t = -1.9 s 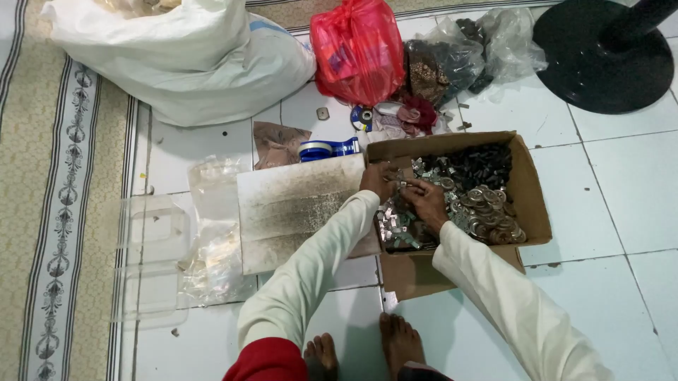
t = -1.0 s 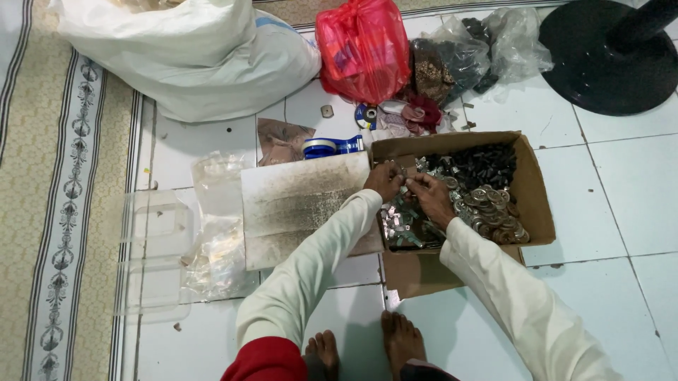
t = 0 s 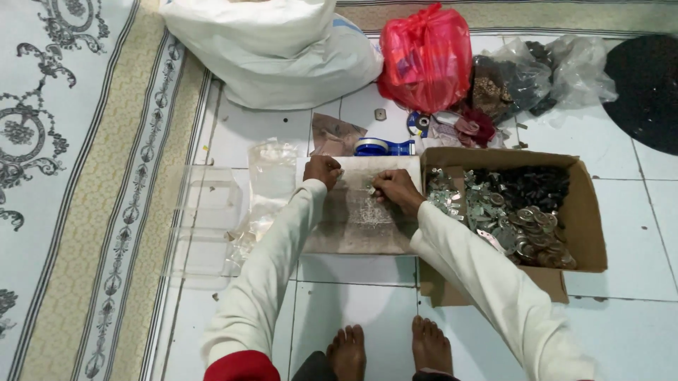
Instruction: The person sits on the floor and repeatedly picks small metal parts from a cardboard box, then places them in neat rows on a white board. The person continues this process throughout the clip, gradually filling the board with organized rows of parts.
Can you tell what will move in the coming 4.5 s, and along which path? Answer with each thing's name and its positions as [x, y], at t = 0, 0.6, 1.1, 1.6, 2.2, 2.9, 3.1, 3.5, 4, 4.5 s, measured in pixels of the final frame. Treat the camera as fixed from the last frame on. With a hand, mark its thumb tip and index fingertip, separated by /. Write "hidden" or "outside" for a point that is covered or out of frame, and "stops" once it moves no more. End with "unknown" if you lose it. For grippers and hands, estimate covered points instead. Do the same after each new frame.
small silver metal clip: [341, 171] [320, 170] [302, 169] hidden hidden hidden hidden [302, 177] stops
small silver metal clip: [372, 190] [318, 181] [309, 173] [311, 172] [312, 171] [318, 174] [315, 175] [309, 176] stops
left hand: [338, 172]/[341, 167] [311, 174]/[310, 170] [305, 172]/[305, 165] [314, 179]/[316, 175] [309, 178]/[311, 174] [314, 180]/[311, 179] [322, 176]/[320, 168] [400, 179]/[401, 173] [423, 199]/[421, 200] [426, 201]/[419, 203]
right hand: [371, 181]/[372, 185] [320, 176]/[320, 177] [317, 172]/[319, 171] [322, 167]/[317, 162] [324, 177]/[322, 164] [325, 178]/[324, 164] [343, 170]/[345, 158] [431, 176]/[432, 169] [445, 206]/[433, 194] [443, 212]/[439, 197]

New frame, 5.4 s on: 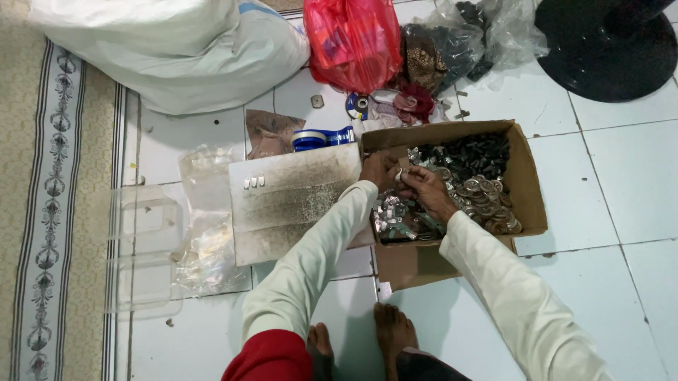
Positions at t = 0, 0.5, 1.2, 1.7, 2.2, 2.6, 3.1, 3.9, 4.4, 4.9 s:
small silver metal clip: hidden hidden hidden [361, 166] [285, 161] [277, 168] [274, 169] hidden hidden hidden
small silver metal clip: [399, 174] [402, 172] [403, 170] [400, 158] [316, 165] [282, 169] stops
left hand: [395, 169]/[394, 162] [400, 171]/[399, 166] [393, 160]/[390, 161] [373, 166]/[373, 155] [284, 161]/[287, 156] [277, 170]/[277, 164] [273, 175]/[272, 165] [284, 174]/[286, 164] stops
right hand: [402, 176]/[402, 170] [401, 173]/[403, 170] [408, 165]/[408, 166] [399, 158]/[403, 153] [309, 167]/[311, 161] [283, 169]/[281, 163] [290, 163]/[287, 160] [290, 166]/[284, 159] [291, 173]/[286, 164] [290, 174]/[282, 165]

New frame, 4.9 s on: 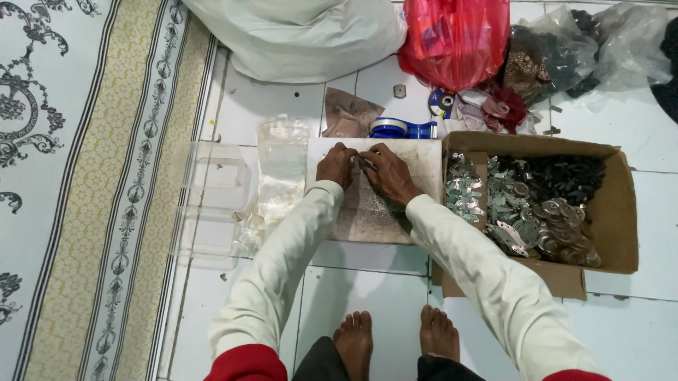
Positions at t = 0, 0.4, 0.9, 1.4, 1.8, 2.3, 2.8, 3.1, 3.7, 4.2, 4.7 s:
small silver metal clip: hidden [372, 154] [366, 161] stops
small silver metal clip: hidden hidden hidden hidden hidden hidden hidden hidden [489, 183] [484, 177] [479, 172]
left hand: [350, 167]/[355, 156] [353, 172]/[355, 156] [345, 167]/[350, 155] [348, 168]/[351, 161] [370, 163]/[371, 157] [457, 179]/[459, 179] [459, 182]/[453, 182] [459, 180]/[456, 181] [479, 171]/[479, 168] [478, 178]/[479, 172] [469, 175]/[470, 164]
right hand: [366, 166]/[360, 157] [374, 157]/[368, 147] [370, 166]/[369, 155] [364, 165]/[363, 155] [415, 146]/[415, 138] [476, 179]/[475, 167] [471, 190]/[469, 180] [471, 196]/[467, 184] [490, 186]/[489, 182] [490, 184]/[489, 177] [484, 177]/[485, 172]

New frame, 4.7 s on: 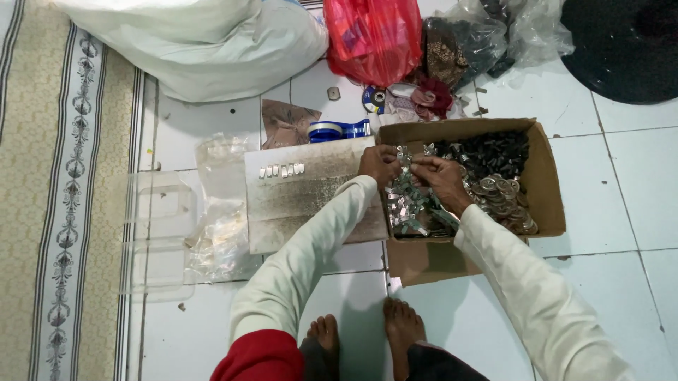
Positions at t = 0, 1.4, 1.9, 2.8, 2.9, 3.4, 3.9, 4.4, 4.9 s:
small silver metal clip: [399, 157] [312, 161] hidden hidden hidden hidden [310, 164] stops
small silver metal clip: [410, 162] [321, 159] [326, 157] [322, 163] stops
left hand: [401, 166]/[402, 155] [312, 161]/[312, 158] [311, 161]/[310, 156] [309, 164]/[309, 157] [309, 170]/[309, 161] [311, 171]/[312, 163] [377, 166]/[381, 164] [402, 174]/[400, 175] [404, 172]/[399, 177]
right hand: [411, 167]/[413, 161] [318, 160]/[318, 157] [324, 158]/[321, 156] [326, 164]/[327, 154] [324, 165]/[326, 155] [323, 164]/[325, 152] [405, 166]/[405, 162] [419, 180]/[412, 169] [419, 187]/[415, 177]

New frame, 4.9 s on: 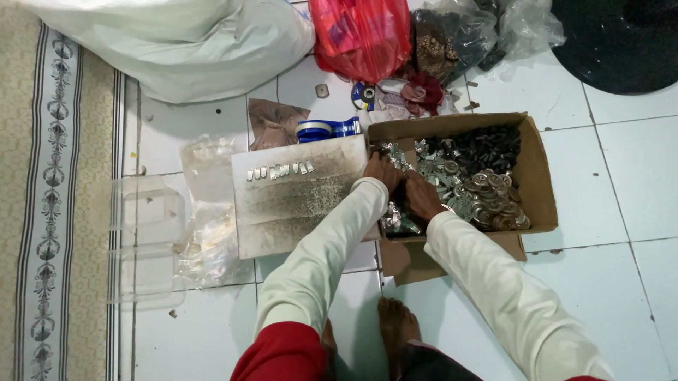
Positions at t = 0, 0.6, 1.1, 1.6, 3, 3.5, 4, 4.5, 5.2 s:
small silver metal clip: hidden [403, 164] [389, 166] [318, 176] [312, 169] stops
small silver metal clip: hidden [410, 169] [403, 162] [341, 164] [318, 166] stops
left hand: [393, 176]/[388, 180] [399, 168]/[402, 162] [391, 170]/[391, 165] [315, 170]/[312, 169] [315, 175]/[316, 172] [316, 178]/[317, 169] [337, 168]/[336, 157] [399, 172]/[394, 174] [396, 179]/[394, 172]
right hand: [409, 190]/[405, 180] [405, 172]/[410, 166] [400, 160]/[405, 157] [343, 170]/[343, 161] [326, 169]/[320, 158] [326, 170]/[320, 160] [386, 140]/[384, 134] [410, 176]/[405, 167] [410, 179]/[409, 178]

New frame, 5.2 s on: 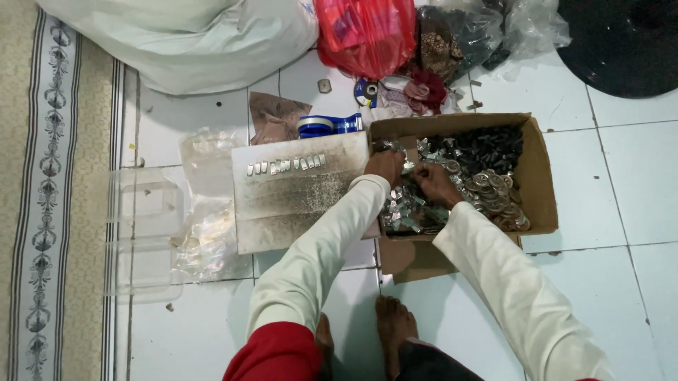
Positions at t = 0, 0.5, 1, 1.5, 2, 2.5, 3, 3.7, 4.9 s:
small silver metal clip: [408, 165] [402, 163] [406, 159] [405, 158] [406, 161] [405, 159] [399, 162] [333, 155] [334, 157]
small silver metal clip: hidden [411, 163] [413, 164] [412, 167] [413, 159] [413, 155] [404, 158] [347, 148] [339, 153]
left hand: [399, 176]/[397, 169] [403, 170]/[407, 167] [404, 166]/[403, 164] [404, 165]/[406, 158] [410, 167]/[406, 154] [404, 163]/[404, 161] [401, 168]/[398, 164] [333, 157]/[331, 152] [330, 170]/[332, 155]
right hand: [413, 177]/[411, 175] [411, 168]/[410, 164] [414, 163]/[414, 157] [411, 165]/[414, 159] [414, 159]/[415, 157] [415, 158]/[416, 151] [402, 159]/[402, 156] [349, 152]/[349, 149] [349, 156]/[335, 146]

